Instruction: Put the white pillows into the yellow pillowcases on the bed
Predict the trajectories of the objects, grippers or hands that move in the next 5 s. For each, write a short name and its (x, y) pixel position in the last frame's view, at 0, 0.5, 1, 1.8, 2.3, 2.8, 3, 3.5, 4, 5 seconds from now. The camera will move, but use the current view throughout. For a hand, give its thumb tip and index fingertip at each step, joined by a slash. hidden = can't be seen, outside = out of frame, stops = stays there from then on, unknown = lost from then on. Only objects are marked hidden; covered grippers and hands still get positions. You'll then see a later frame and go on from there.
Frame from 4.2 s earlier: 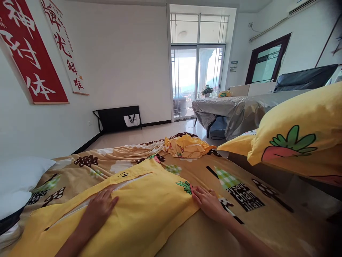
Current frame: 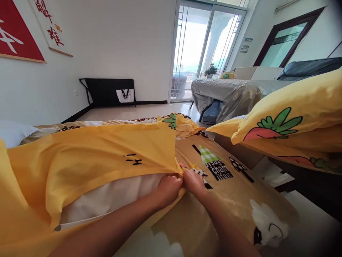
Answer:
yellow carrot-print pillowcase: (96, 170) (102, 162) (101, 161) (98, 157) (107, 157) (110, 156) (111, 157) (112, 155) (114, 156) (113, 158)
white pillow: (115, 196) (112, 188) (112, 183) (113, 173) (113, 175) (113, 177) (112, 178) (112, 177) (116, 175) (114, 179)
left hand: (180, 184)/(182, 186) (173, 177)/(174, 176) (172, 175)/(175, 173) (164, 163)/(168, 160) unknown
right hand: (185, 178)/(182, 171) (187, 173)/(180, 164) (178, 169)/(176, 168) (174, 156)/(170, 154) (179, 160)/(175, 158) (183, 164)/(179, 163) (182, 162)/(178, 160) (174, 157)/(175, 157) (176, 158)/(177, 160) (174, 154)/(177, 159)

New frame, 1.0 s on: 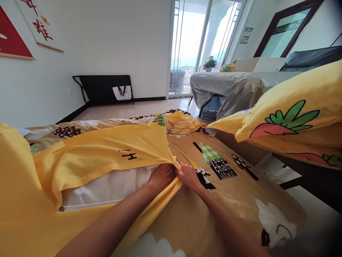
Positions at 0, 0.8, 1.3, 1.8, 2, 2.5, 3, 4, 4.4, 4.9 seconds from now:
yellow carrot-print pillowcase: (96, 164) (93, 160) (102, 160) (106, 159) (107, 160) (108, 158) (110, 159) (109, 161) stops
white pillow: (110, 188) (110, 177) (110, 179) (110, 181) (109, 182) (109, 181) (112, 180) (110, 184) stops
left hand: (173, 177)/(176, 174) (164, 163)/(168, 160) unknown
right hand: (179, 169)/(177, 168) (175, 155)/(170, 153) (179, 160)/(176, 158) (184, 164)/(180, 162) (182, 162)/(178, 160) (174, 157)/(175, 157) (176, 158)/(178, 160) (174, 154)/(177, 159) (174, 156)/(177, 159) (176, 158)/(177, 160)

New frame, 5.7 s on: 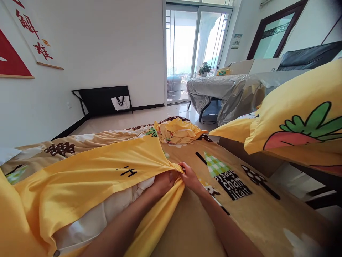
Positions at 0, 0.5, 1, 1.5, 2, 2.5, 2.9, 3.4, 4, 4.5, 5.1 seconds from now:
white pillow: (102, 213) (100, 215) (99, 216) (100, 215) (102, 215) (99, 217) (102, 216) (103, 215) (103, 214) (106, 213) (110, 212)
right hand: (177, 171)/(176, 169) (179, 172)/(176, 171) (176, 170)/(176, 171) (175, 168)/(176, 170) (175, 168)/(174, 170) (175, 168)/(176, 169) (175, 175)/(175, 171) (184, 176)/(179, 174) (184, 176)/(179, 174) stops

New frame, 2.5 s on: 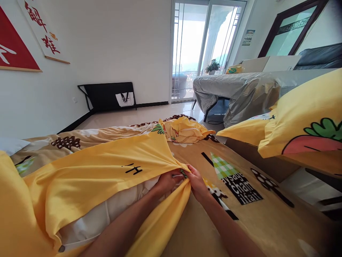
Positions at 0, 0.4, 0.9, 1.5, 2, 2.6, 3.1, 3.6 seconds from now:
white pillow: (104, 213) (106, 212) (108, 211) (108, 210) (111, 209) (114, 208) (115, 207) (112, 203)
left hand: (183, 178)/(187, 176) (181, 178)/(184, 178) (179, 180)/(182, 174) (180, 180)/(184, 176) (183, 174)/(182, 173) (180, 173)/(180, 172) (180, 173)/(180, 173) (180, 179)/(183, 177)
right hand: (181, 168)/(182, 169) (181, 174)/(181, 171) (190, 177)/(184, 174) (189, 177)/(185, 174) (189, 177)/(184, 174) (188, 174)/(185, 173) (184, 174)/(183, 178) (183, 173)/(182, 177)

